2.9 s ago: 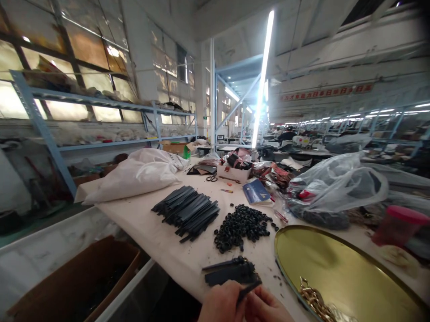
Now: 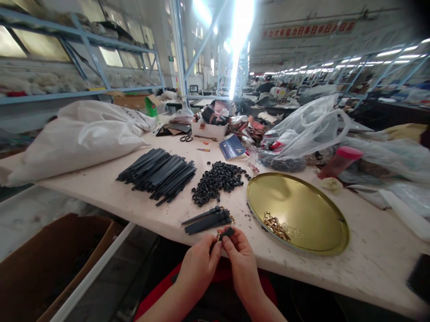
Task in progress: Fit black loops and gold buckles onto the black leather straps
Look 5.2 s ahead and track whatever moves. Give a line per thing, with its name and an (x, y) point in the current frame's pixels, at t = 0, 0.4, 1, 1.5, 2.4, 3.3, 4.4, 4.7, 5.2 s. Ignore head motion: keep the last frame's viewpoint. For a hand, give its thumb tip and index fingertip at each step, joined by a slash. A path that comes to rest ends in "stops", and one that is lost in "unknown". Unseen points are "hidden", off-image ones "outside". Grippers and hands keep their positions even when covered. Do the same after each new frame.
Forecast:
black leather strap: (226, 234) (220, 222) (217, 221) (219, 228) (206, 203) (210, 225) (209, 226) (212, 228) (217, 250)
gold buckle: (220, 235) (214, 225) (211, 226) (211, 233) (199, 208) hidden hidden (227, 222) (232, 252)
small black loop: hidden hidden hidden hidden (220, 197) (215, 222) (213, 225) (216, 228) (220, 251)
left hand: (220, 243)/(220, 246) (217, 230)/(216, 235) (214, 227)/(211, 233) (214, 237)/(210, 242) (205, 205)/(207, 213) (214, 225)/(213, 236) (212, 227)/(211, 229) (214, 230)/(217, 228) (221, 258)/(224, 249)
right hand: (224, 238)/(224, 231) (216, 226)/(215, 226) (216, 221)/(214, 227) (213, 231)/(214, 234) (219, 195)/(221, 204) (216, 218)/(211, 220) (213, 221)/(216, 228) (218, 222)/(221, 222) (223, 250)/(222, 254)

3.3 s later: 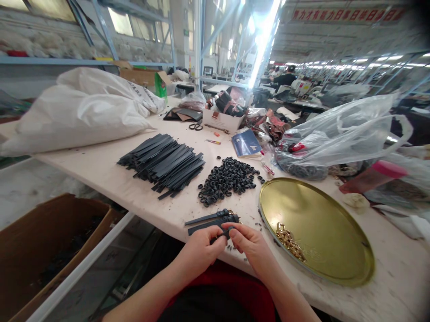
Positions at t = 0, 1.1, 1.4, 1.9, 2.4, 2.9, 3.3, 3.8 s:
black leather strap: (221, 234) (218, 235) (222, 238) (227, 265) (226, 266) (224, 266) (223, 266) (223, 258)
gold buckle: hidden hidden (239, 232) (244, 271) (246, 269) (240, 273) (237, 274) hidden
small black loop: (226, 233) (223, 234) (226, 238) (230, 267) (230, 268) (226, 266) hidden hidden
left hand: (225, 236)/(224, 249) (221, 236)/(219, 237) (226, 243)/(228, 238) (232, 278)/(234, 265) (229, 278)/(228, 281) (222, 273)/(217, 287) (224, 272)/(217, 292) (220, 264)/(219, 276)
right hand: (230, 229)/(221, 228) (225, 230)/(226, 238) (230, 231)/(231, 230) (234, 267)/(232, 271) (235, 264)/(229, 259) (230, 268)/(222, 261) (227, 271)/(219, 265) (228, 263)/(221, 255)

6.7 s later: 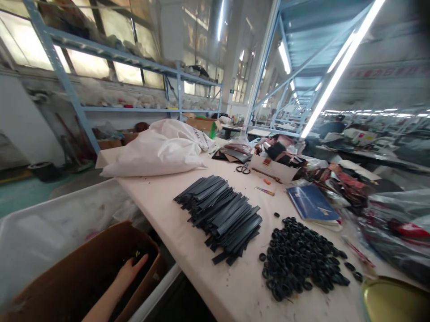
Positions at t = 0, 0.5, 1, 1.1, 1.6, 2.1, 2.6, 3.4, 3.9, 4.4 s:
black leather strap: hidden hidden (313, 316) outside outside outside outside outside outside outside
small black loop: hidden hidden hidden hidden hidden (332, 288) (332, 296) outside outside hidden
left hand: (144, 250)/(140, 254) (229, 207)/(225, 208) (304, 296)/(306, 300) outside (345, 313)/(337, 314) (327, 310)/(329, 314) outside outside outside outside

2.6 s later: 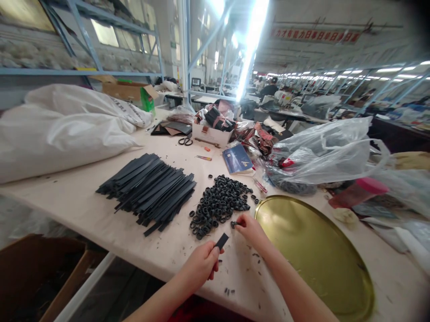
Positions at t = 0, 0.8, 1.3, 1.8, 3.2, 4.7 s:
black leather strap: (219, 245) (229, 262) (231, 261) (237, 264) (233, 265) (237, 275)
small black loop: (233, 224) (235, 259) (235, 257) hidden hidden hidden
gold buckle: hidden hidden hidden hidden (268, 247) (230, 280)
left hand: (219, 247)/(224, 253) (226, 265)/(227, 277) (230, 264)/(231, 278) (234, 266)/(234, 268) (237, 270)/(234, 282) (232, 281)/(233, 293)
right hand: (237, 225)/(238, 226) (238, 257)/(234, 251) (237, 256)/(235, 253) (247, 278)/(245, 267) (272, 247)/(270, 250) (240, 271)/(236, 280)

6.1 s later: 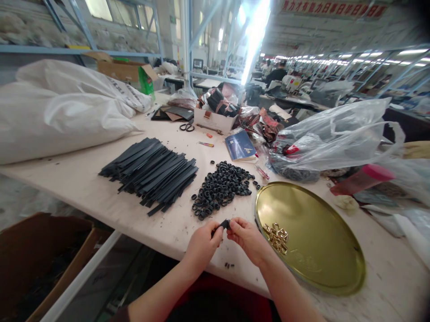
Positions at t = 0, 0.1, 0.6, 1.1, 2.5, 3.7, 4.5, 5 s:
black leather strap: (220, 227) (221, 232) (220, 251) (222, 246) (228, 259) (225, 279) (227, 271) (228, 272)
gold buckle: hidden hidden (214, 243) (219, 240) (238, 249) (241, 274) (239, 273) (243, 271)
small black loop: (226, 224) (227, 228) (225, 245) (226, 249) hidden (224, 277) (226, 273) (228, 270)
left hand: (221, 229)/(222, 238) (221, 233)/(221, 244) (219, 251)/(225, 241) (220, 247)/(218, 243) (232, 263)/(227, 261) (219, 283)/(217, 299) (221, 273)/(215, 290) (220, 267)/(217, 287)
right hand: (229, 221)/(229, 227) (230, 226)/(229, 232) (227, 240)/(224, 241) (228, 242)/(221, 247) (231, 249)/(229, 252) (229, 272)/(225, 270) (229, 271)/(227, 273) (231, 268)/(228, 272)

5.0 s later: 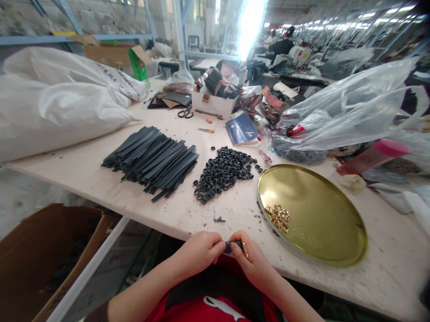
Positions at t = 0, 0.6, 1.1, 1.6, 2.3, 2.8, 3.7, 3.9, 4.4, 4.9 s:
black leather strap: (228, 247) (229, 245) (221, 222) stops
gold buckle: (244, 248) (244, 249) hidden hidden hidden hidden hidden hidden (249, 218) (249, 218)
small black loop: (229, 247) hidden hidden hidden hidden hidden hidden hidden (238, 219) (238, 219)
black leather strap: hidden hidden hidden (199, 175) (199, 236) (201, 210) (210, 261) (221, 228) (226, 242) (236, 235)
small black loop: hidden hidden hidden hidden hidden (236, 209) (230, 222) (226, 225) (234, 234) hidden
left hand: (222, 244)/(219, 261) (229, 246)/(228, 262) (182, 176)/(181, 176) (187, 183)/(186, 182) (208, 220)/(217, 225) (200, 197)/(204, 197) (219, 234)/(225, 236) (222, 232)/(223, 241) (227, 247)/(230, 237) (232, 240)/(231, 250)
right hand: (232, 245)/(230, 249) (234, 243)/(227, 237) (237, 216)/(236, 214) (239, 208)/(237, 203) (229, 191)/(227, 192) (236, 206)/(234, 204) (230, 223)/(230, 223) (228, 225)/(224, 221) (228, 239)/(230, 229) (277, 210)/(278, 211)

